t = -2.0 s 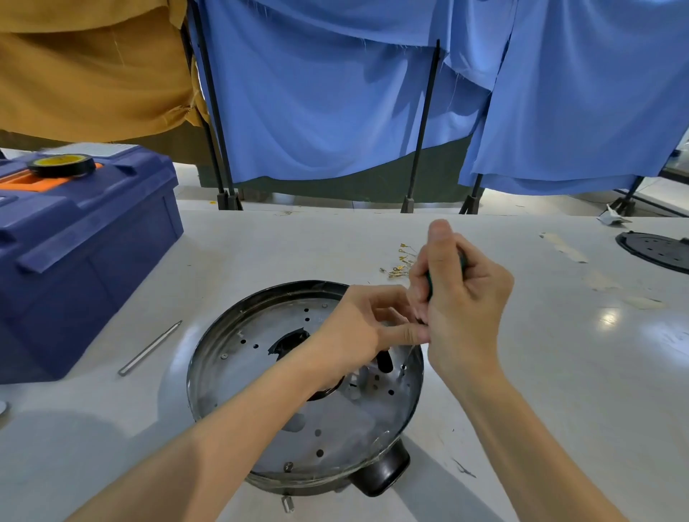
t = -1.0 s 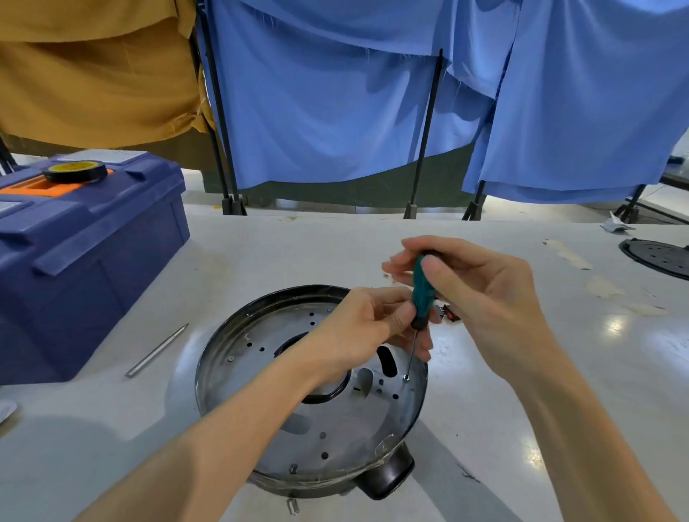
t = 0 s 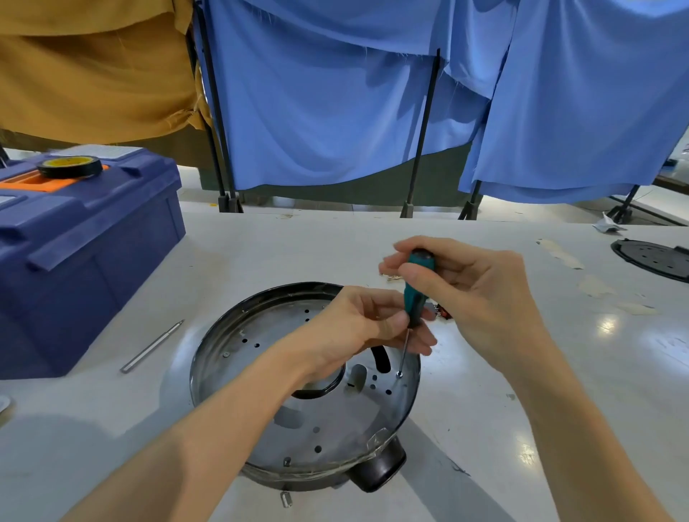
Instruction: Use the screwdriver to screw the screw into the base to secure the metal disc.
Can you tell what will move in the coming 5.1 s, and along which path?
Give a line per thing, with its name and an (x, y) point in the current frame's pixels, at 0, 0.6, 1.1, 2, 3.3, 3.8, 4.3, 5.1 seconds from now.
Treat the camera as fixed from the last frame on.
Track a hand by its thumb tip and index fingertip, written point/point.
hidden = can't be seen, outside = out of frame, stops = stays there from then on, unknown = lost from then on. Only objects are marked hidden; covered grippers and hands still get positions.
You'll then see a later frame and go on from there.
teal-handled screwdriver: (413, 309) (408, 304) (415, 311) (414, 310) (417, 311) (425, 311) (423, 321) (421, 328)
left hand: (411, 318)/(429, 316) (415, 315)/(429, 309) (418, 312)/(436, 319) (417, 323)/(430, 323) (416, 324)/(430, 329) (422, 324)/(436, 330) (423, 324)/(441, 331) (426, 322)/(440, 338)
right hand: (408, 268)/(399, 251) (412, 274)/(399, 249) (409, 272)/(396, 250) (392, 248)/(413, 267) (402, 269)/(400, 254) (410, 264)/(426, 265) (414, 211)/(434, 281) (391, 228)/(434, 292)

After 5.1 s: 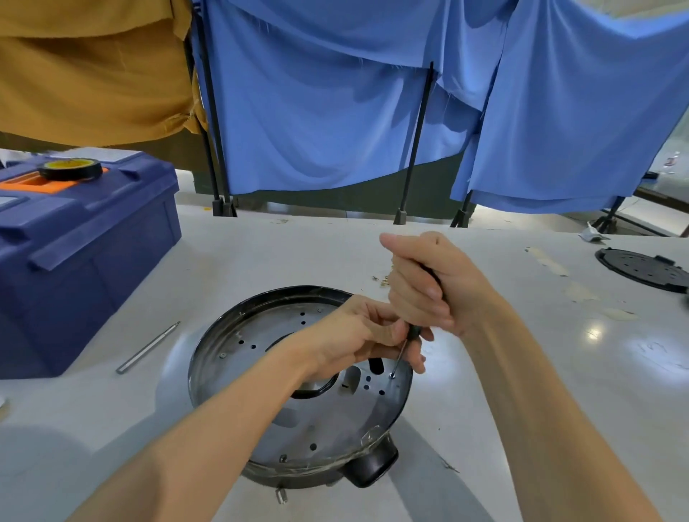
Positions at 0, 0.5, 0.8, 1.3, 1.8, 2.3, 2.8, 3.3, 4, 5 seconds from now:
teal-handled screwdriver: (413, 328) (397, 367) (410, 329) (396, 363) (417, 330) (418, 314) (396, 364) (414, 324) (495, 336) (451, 365)
round black base with metal disc: (300, 386) (300, 386) (300, 386) (300, 386) (300, 386) (300, 386) (300, 386) (300, 386) (300, 386) (326, 353)
left hand: (418, 323)/(431, 338) (409, 340)/(424, 334) (411, 323)/(424, 330) (405, 341)/(424, 339) (415, 329)/(424, 322) (413, 324)/(426, 336) (409, 342)/(425, 339) (412, 316)/(428, 322) (342, 354)/(351, 343) (336, 395)/(344, 362)
right hand: (386, 234)/(426, 293) (447, 243)/(404, 294) (385, 228)/(425, 295) (435, 227)/(400, 285) (414, 234)/(432, 289) (414, 226)/(411, 285) (447, 234)/(410, 291) (412, 228)/(426, 282) (465, 221)/(457, 267) (403, 316)/(417, 315)

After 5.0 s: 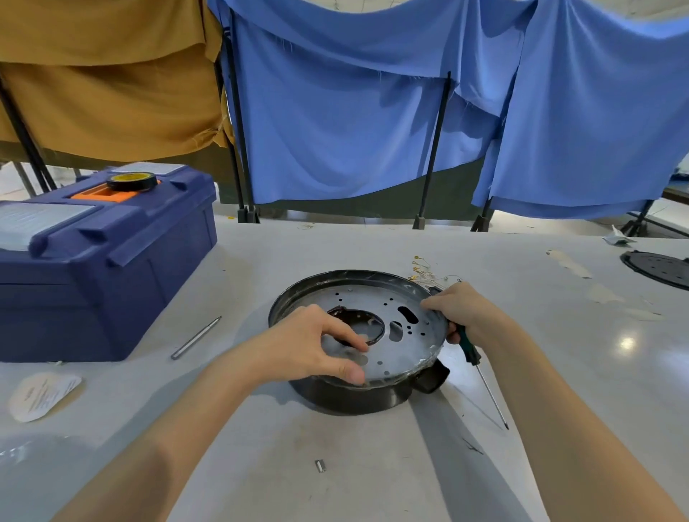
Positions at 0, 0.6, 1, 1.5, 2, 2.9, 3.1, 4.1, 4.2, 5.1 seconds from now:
teal-handled screwdriver: (473, 356) (485, 374) (494, 389) (508, 410) (481, 376) (437, 319) (445, 322) (470, 371) (473, 376) (469, 381)
round black base with metal disc: (357, 340) (364, 330) (363, 330) (364, 328) (371, 342) (336, 353) stops
left hand: (369, 376)/(374, 349) (354, 381)/(361, 353) (319, 501)/(334, 465) (314, 419)/(312, 416) (339, 341)/(344, 347) (409, 327)/(398, 335) (412, 325)/(404, 338) (370, 370)/(382, 365) (367, 371)/(377, 370) (386, 350)/(383, 360)
right hand: (426, 312)/(439, 310) (416, 300)/(429, 299) (373, 387)/(373, 364) (376, 363)/(389, 367) (416, 401)/(407, 389) (391, 340)/(396, 330) (409, 332)/(411, 336) (414, 337)/(413, 341) (409, 333)/(415, 341) (411, 323)/(416, 334)

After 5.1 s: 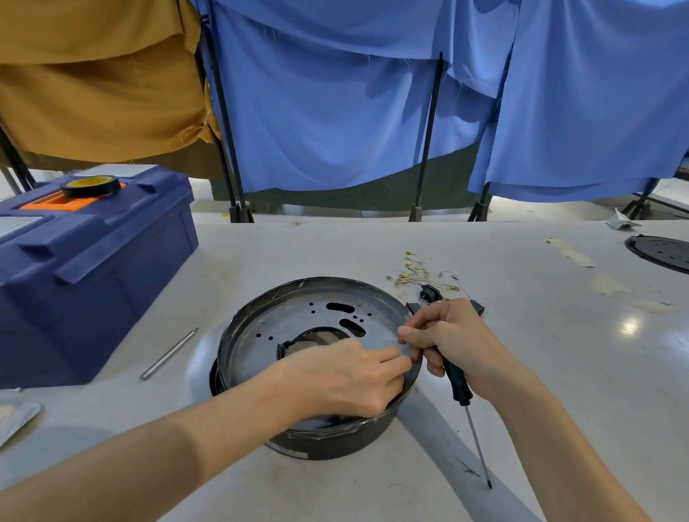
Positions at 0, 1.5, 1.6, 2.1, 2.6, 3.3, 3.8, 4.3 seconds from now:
teal-handled screwdriver: (463, 397) (428, 396) (421, 384) (391, 327) (374, 324) (375, 325) (366, 326) (394, 353)
round black base with metal disc: (320, 367) (322, 313) (317, 301) (312, 291) (314, 291) (313, 291) (319, 292) (328, 296)
small metal cylindrical spacer: hidden (404, 313) (405, 298) (382, 230) hidden hidden hidden hidden
left hand: (370, 364)/(368, 376) (365, 262)/(361, 272) (352, 242)/(356, 249) (316, 225)/(328, 224) (318, 229)/(329, 230) (320, 232)/(331, 230) (330, 231)/(344, 228) (345, 232)/(357, 235)
right hand: (398, 333)/(403, 346) (403, 319)/(398, 319) (403, 303)/(397, 302) (379, 236)/(381, 238) (368, 238)/(370, 239) (364, 235)/(359, 239) (376, 233)/(370, 239) (388, 251)/(391, 246)

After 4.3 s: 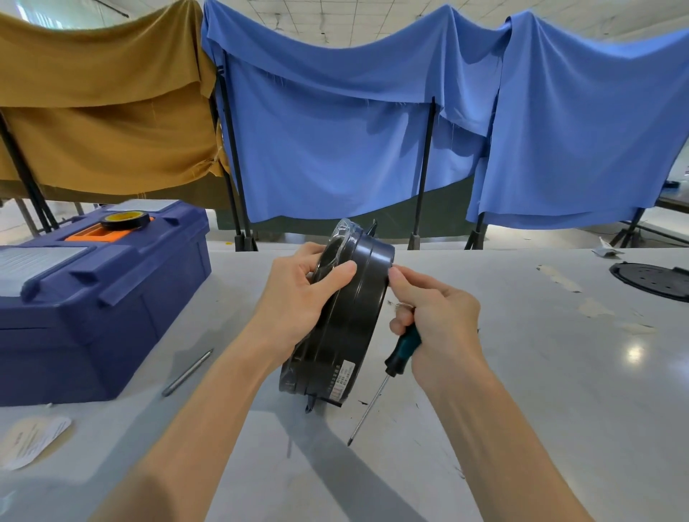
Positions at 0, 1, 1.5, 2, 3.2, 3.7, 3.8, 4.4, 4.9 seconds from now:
teal-handled screwdriver: (395, 365) (433, 407) (430, 428) (449, 434) (477, 424) (471, 396) (468, 396) (461, 402) (459, 324)
round black base with metal disc: (337, 315) (337, 339) (329, 356) (325, 363) (328, 380) stops
left hand: (353, 260)/(362, 263) (394, 295)/(398, 289) (399, 328)/(391, 334) (400, 344)/(392, 345) (405, 378)/(404, 374) (396, 362)/(402, 360) (388, 364)/(397, 364) (396, 374)/(384, 382) (395, 383)/(401, 374)
right hand: (388, 276)/(390, 272) (412, 339)/(419, 337) (405, 370)/(408, 362) (405, 374)/(405, 382) (445, 367)/(423, 362) (410, 335)/(395, 312) (412, 334)/(389, 318) (414, 342)/(393, 322) (503, 244)/(490, 281)

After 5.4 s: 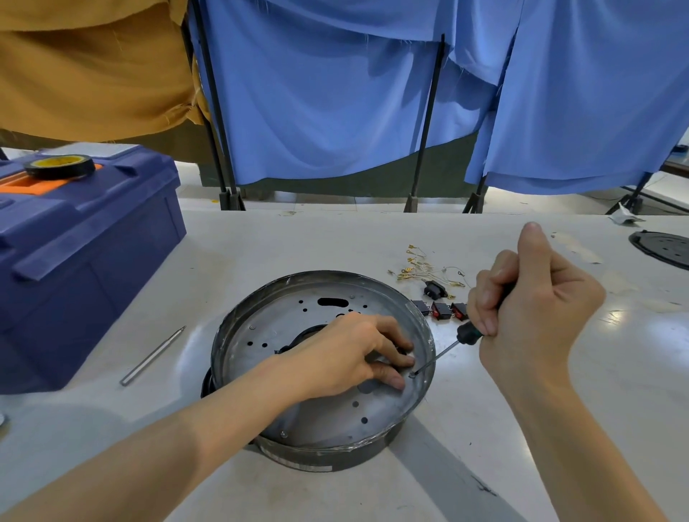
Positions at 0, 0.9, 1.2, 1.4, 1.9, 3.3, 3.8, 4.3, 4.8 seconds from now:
teal-handled screwdriver: (469, 333) (450, 302) (422, 305) (416, 309) (421, 306) (442, 335) (447, 330) (436, 328) (434, 324)
left hand: (407, 379)/(411, 360) (439, 338)/(454, 336) (430, 315)/(447, 312) (433, 326)/(434, 314) (429, 315)/(449, 320) (456, 343)/(465, 348) (445, 344)/(450, 333) (442, 341)/(447, 333) (438, 337)/(445, 329)
right hand: (527, 228)/(497, 288) (428, 232)/(404, 224) (401, 253)/(442, 252) (417, 269)/(425, 244) (417, 287)/(418, 251) (468, 225)/(477, 319) (477, 198)/(489, 291) (444, 204)/(469, 294) (428, 213)/(462, 291)

